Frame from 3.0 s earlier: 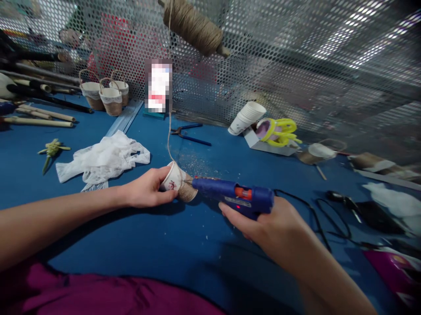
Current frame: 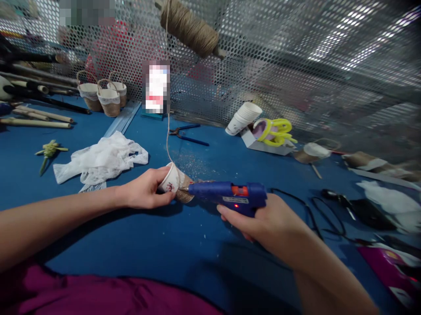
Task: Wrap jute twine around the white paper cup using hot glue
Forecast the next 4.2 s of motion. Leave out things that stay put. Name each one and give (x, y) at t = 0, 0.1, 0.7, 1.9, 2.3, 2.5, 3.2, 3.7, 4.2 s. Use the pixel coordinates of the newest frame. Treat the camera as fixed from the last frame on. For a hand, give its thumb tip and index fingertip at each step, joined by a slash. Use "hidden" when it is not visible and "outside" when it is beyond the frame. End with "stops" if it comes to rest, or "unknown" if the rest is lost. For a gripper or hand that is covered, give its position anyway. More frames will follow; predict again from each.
twine-wrapped white paper cup: (177, 184) (177, 184) (179, 183) (184, 189) (185, 194) (186, 195) (186, 195) (186, 193) (182, 178)
blue hot glue gun: (234, 194) (234, 194) (230, 175) hidden (213, 159) stops
jute twine strand: (167, 142) (167, 142) (167, 142) (192, 130) (197, 132) (194, 132) (191, 134) (191, 131) (171, 135)
left hand: (175, 196)/(181, 192) (175, 195)/(182, 190) (175, 195)/(177, 193) (179, 202)/(179, 197) (181, 208)/(180, 201) (181, 210)/(181, 203) (180, 209)/(180, 207) (180, 207)/(179, 208) (179, 191)/(186, 181)

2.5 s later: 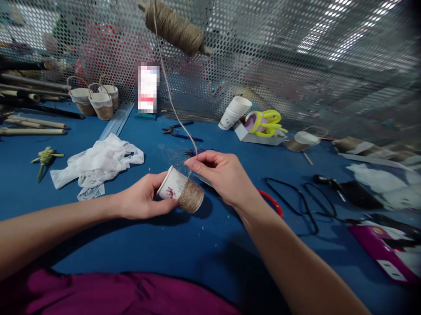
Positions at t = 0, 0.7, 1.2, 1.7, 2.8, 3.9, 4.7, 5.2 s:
twine-wrapped white paper cup: (182, 190) (182, 190) (182, 188) (177, 174) (179, 186) (174, 175) stops
blue hot glue gun: (191, 153) (191, 153) (191, 153) (191, 153) (191, 153) (229, 166) (219, 182) (221, 181)
jute twine strand: (185, 129) (183, 131) (183, 128) (163, 134) (168, 135) (163, 136) stops
left hand: (178, 204)/(178, 197) (176, 204)/(177, 201) (176, 202)/(176, 202) (175, 186)/(181, 177) (178, 192)/(180, 184) (172, 178)/(175, 176) (172, 177)/(178, 172) (172, 178)/(178, 173)
right hand: (185, 161)/(186, 164) (182, 166)/(183, 172) (183, 164)/(184, 173) (184, 182)/(179, 163) (188, 160)/(185, 159) (211, 180)/(210, 179) (210, 191)/(212, 194) (213, 189)/(216, 195)

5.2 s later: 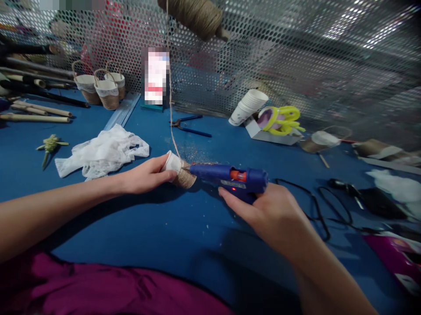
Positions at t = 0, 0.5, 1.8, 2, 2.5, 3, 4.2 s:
blue hot glue gun: (233, 179) (236, 176) (238, 174) (238, 174) (239, 172) (241, 177) (235, 186)
left hand: (179, 173)/(184, 169) (178, 175)/(183, 173) (177, 180)/(183, 177) (176, 181)/(182, 179) (176, 183)/(181, 179) (177, 181)/(184, 178) (179, 178)/(189, 172)

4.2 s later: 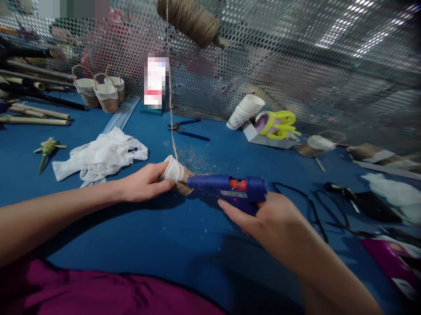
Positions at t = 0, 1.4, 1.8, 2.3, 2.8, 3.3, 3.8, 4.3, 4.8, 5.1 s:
twine-wrapped white paper cup: (178, 176) (180, 178) (180, 178) (180, 178) (180, 178) (181, 178) (184, 181) (188, 190) (184, 192) (186, 196)
blue hot glue gun: (232, 191) (235, 175) (238, 179) (237, 183) (237, 181) (236, 162) (211, 152) (208, 153) (202, 155) (202, 155)
jute twine strand: (172, 131) (172, 131) (172, 131) (172, 131) (172, 131) (172, 131) (172, 131) (185, 128) (205, 127) (203, 129)
left hand: (177, 181)/(187, 175) (172, 188)/(177, 187) (174, 187)/(182, 183) (175, 184)/(183, 182) (175, 185)/(181, 182) (174, 188)/(181, 185) (178, 190)/(181, 187) (182, 198)/(184, 195) (181, 199)/(186, 195) (181, 203)/(187, 199)
right hand: (233, 197)/(221, 202) (219, 186)/(241, 210) (219, 191)/(241, 210) (224, 194)/(226, 199) (223, 191)/(227, 197) (222, 175)/(227, 176) (210, 156)/(217, 166) (180, 163)/(176, 165) (197, 179)/(199, 175) (196, 171)/(201, 175)

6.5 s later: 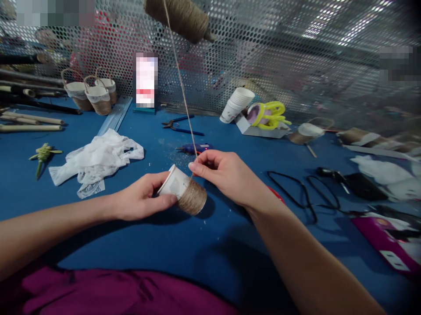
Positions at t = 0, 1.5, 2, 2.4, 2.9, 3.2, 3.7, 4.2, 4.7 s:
twine-wrapped white paper cup: (184, 191) (175, 188) (172, 189) (175, 188) (176, 189) (186, 223) (183, 210) (185, 206) (179, 192)
jute twine strand: (191, 129) (177, 130) (175, 130) (172, 124) (166, 105) (176, 133) (160, 139) (169, 124) (148, 126)
spool of jute twine: (178, 16) (178, 16) (178, 16) (174, 2) outside outside (174, 9) (174, 15) (174, 15)
left hand: (179, 197)/(184, 194) (178, 185)/(176, 183) (175, 183)/(173, 184) (175, 185)/(177, 184) (176, 186)/(177, 185) (185, 220)/(189, 215) (183, 207)/(184, 203) (183, 204)/(187, 198) (179, 192)/(182, 189)
right hand: (188, 163)/(193, 172) (177, 172)/(181, 178) (175, 173)/(178, 178) (168, 122)/(167, 135) (172, 118)/(159, 118) (186, 189)/(173, 196) (182, 155)/(176, 151) (193, 157)/(190, 169) (204, 148)/(204, 150)

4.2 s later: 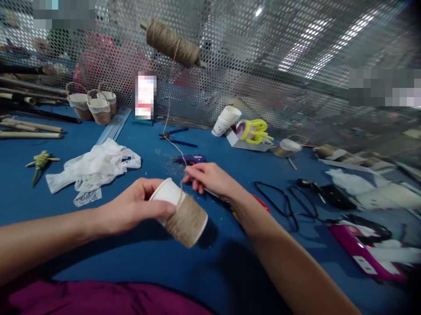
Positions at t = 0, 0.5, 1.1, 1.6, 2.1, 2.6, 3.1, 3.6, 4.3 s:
twine-wrapped white paper cup: (180, 213) (174, 200) (171, 198) (171, 198) (169, 196) (172, 197) stops
blue hot glue gun: (195, 159) (196, 160) (210, 152) (213, 175) (229, 177) (222, 193) (222, 197) (222, 198) (222, 201)
jute twine strand: (166, 136) (146, 138) stops
left hand: (178, 210)/(181, 205) (174, 200)/(177, 198) (176, 191)/(173, 198) (175, 189)/(169, 200) (173, 187)/(170, 198) (171, 185)/(174, 194) stops
right hand: (187, 167)/(184, 178) (197, 159)/(198, 161) (211, 167)/(212, 159) (210, 184)/(213, 177) (213, 190)/(212, 193) (206, 206)/(221, 222) (208, 210)/(233, 231) (209, 213)/(234, 235) (210, 218)/(237, 240)

